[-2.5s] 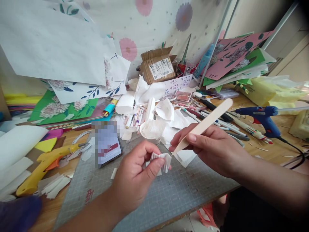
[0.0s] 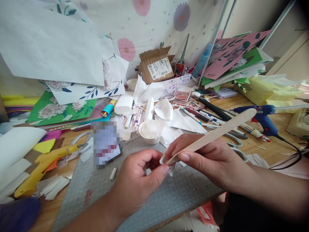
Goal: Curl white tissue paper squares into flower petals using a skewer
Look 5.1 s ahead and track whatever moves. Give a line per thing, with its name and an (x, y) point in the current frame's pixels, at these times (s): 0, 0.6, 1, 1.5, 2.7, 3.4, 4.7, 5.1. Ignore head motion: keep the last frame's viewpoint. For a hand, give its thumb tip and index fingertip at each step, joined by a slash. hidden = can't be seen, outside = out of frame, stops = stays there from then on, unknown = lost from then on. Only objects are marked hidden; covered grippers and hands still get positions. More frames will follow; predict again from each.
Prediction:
flat wooden stick: (212, 135) (211, 135) (210, 133) (231, 115) (212, 130) (229, 136) (239, 139) (237, 134)
white tissue square: (167, 163) (170, 163) (167, 165) (182, 139) (165, 165) (164, 169) (168, 163) (169, 168)
left hand: (168, 166)/(168, 167) (166, 164)/(166, 171) (163, 163)/(160, 171) (156, 157)/(156, 166) (171, 168)/(166, 160) (168, 167)/(169, 172) (170, 164)/(162, 165) (172, 166)/(165, 170)
right hand: (179, 157)/(169, 163) (179, 155)/(173, 163) (181, 151)/(174, 161) (203, 130)/(195, 135) (186, 148)/(177, 157) (192, 159)/(177, 160) (186, 160)/(177, 161) (191, 156)/(180, 158)

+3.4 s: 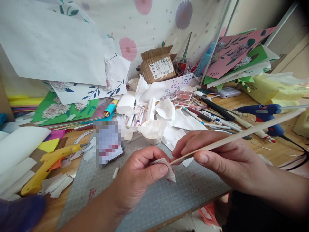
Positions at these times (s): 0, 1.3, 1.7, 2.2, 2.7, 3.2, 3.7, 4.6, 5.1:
flat wooden stick: (234, 137) (244, 140) (243, 135) (242, 139) (242, 141) (248, 138) (241, 149) (243, 109) (182, 119)
white tissue square: (167, 169) (170, 164) (171, 168) (174, 172) (174, 172) (173, 168) (171, 168) (170, 163) (163, 184)
left hand: (170, 167)/(172, 173) (172, 164)/(164, 165) (175, 166)/(167, 170) (179, 170)/(169, 172) (177, 170)/(166, 170) (166, 163)/(156, 172) (167, 163)/(166, 172) (162, 164)/(160, 173) (159, 187)/(144, 194)
right hand: (195, 160)/(181, 161) (189, 161)/(180, 161) (194, 157)/(183, 158) (193, 163)/(181, 164) (193, 167)/(180, 169) (191, 161)/(181, 163) (186, 163)/(174, 166) (179, 117)/(172, 121) (159, 129)/(158, 131)

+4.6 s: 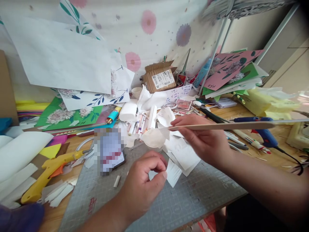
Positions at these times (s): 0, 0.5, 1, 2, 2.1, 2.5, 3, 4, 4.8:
flat wooden stick: (237, 126) (184, 130) (223, 129) (230, 157) (230, 157) (232, 155) (232, 156) (234, 157) (236, 158)
white tissue square: (172, 173) (166, 194) (162, 167) (167, 183) (167, 184) (168, 186) (168, 187) (168, 190) (171, 189)
left hand: (164, 173)/(162, 182) (162, 196)/(149, 203) (169, 167)/(162, 159) (171, 174)/(166, 179) (171, 174)/(166, 179) (171, 175)/(166, 179) (172, 177)/(167, 180) (173, 181)/(168, 184) (176, 181)/(169, 182)
right hand: (181, 129)/(174, 132) (162, 139)/(161, 141) (186, 138)/(179, 143) (187, 176)/(180, 175) (188, 175)/(179, 175) (190, 175)/(183, 179) (191, 176)/(183, 179) (190, 178)/(182, 181) (191, 177)/(184, 183)

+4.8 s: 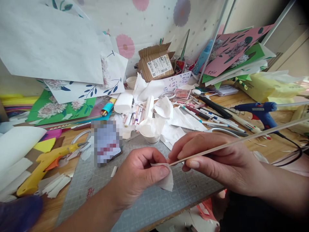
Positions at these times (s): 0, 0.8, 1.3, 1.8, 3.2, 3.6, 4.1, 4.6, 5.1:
flat wooden stick: (238, 142) (234, 135) (229, 136) (230, 106) (180, 114) (191, 115) (230, 122) (219, 145) (219, 141)
white tissue square: (165, 177) (165, 163) (161, 163) (140, 133) (139, 124) (150, 129) hidden hidden hidden
white tissue square: hidden hidden hidden (152, 168) (152, 168) (152, 168) (152, 168) (153, 165) (155, 162)
left hand: (171, 169)/(165, 170) (166, 165)/(163, 172) (159, 158)/(160, 167) (132, 138)/(134, 141) (130, 131)/(134, 132) (142, 135)/(147, 136) (154, 144)/(152, 136) (163, 175)/(158, 172) (155, 171)/(156, 172)
right hand: (186, 165)/(179, 171) (183, 158)/(181, 167) (179, 156)/(174, 162) (189, 122)/(182, 125) (161, 122)/(160, 127) (168, 121)/(166, 125) (193, 130)/(188, 133) (194, 160)/(188, 164) (192, 155)/(184, 157)

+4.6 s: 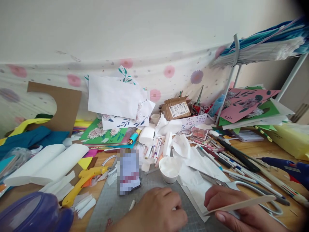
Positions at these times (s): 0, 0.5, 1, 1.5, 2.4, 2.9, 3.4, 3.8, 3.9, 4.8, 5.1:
flat wooden stick: (241, 204) (241, 199) (218, 185) (214, 181) (221, 180) (220, 179) (226, 184) (212, 193) (216, 190) (223, 185) (229, 186)
white tissue square: (172, 208) (175, 204) (177, 200) (176, 197) (179, 191) (184, 196) (175, 189) (173, 189) (173, 191) (179, 205) (179, 203)
white tissue square: hidden hidden hidden hidden hidden hidden (183, 197) (183, 206) (184, 206) hidden hidden
left hand: (182, 226)/(177, 219) (173, 218)/(174, 219) (177, 193)/(175, 198) (185, 198)/(178, 193) (181, 197)/(177, 197) (181, 192)/(177, 200) (173, 181)/(171, 194) (173, 177)/(168, 183) (175, 179)/(170, 182) (184, 195)/(181, 187) (183, 192)/(179, 197)
right hand: (215, 214)/(209, 217) (213, 208)/(205, 208) (198, 194)/(193, 204) (194, 191)/(189, 199) (196, 190)/(189, 190) (194, 190)/(191, 196) (197, 194)/(194, 201) (192, 204)/(189, 209) (192, 201)/(190, 204) (193, 192)/(187, 197) (197, 193)/(189, 194)

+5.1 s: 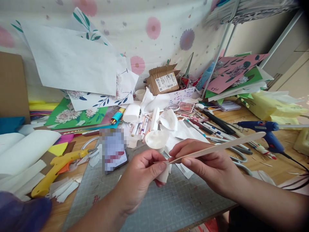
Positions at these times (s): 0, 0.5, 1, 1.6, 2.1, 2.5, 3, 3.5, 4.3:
flat wooden stick: (217, 148) (225, 153) (226, 153) (230, 156) (230, 154) (231, 163) (235, 149) (252, 139) (221, 150)
white tissue square: (164, 172) (162, 173) (161, 174) (160, 174) (165, 172) (166, 166) (161, 162) (162, 164) (164, 169)
left hand: (168, 161)/(165, 166) (165, 162)/(164, 168) (164, 164)/(162, 168) (166, 165)/(164, 169) (167, 163)/(163, 164) (166, 166)/(165, 172) (156, 160)/(156, 164) (144, 143)/(147, 144) (173, 175)/(170, 167)
right hand: (183, 160)/(174, 162) (186, 164)/(176, 162) (186, 164)/(176, 163) (184, 167)/(177, 166) (184, 167)/(176, 169) (181, 168)/(173, 171) (193, 156)/(187, 161) (211, 147)/(203, 149) (188, 164)/(183, 173)

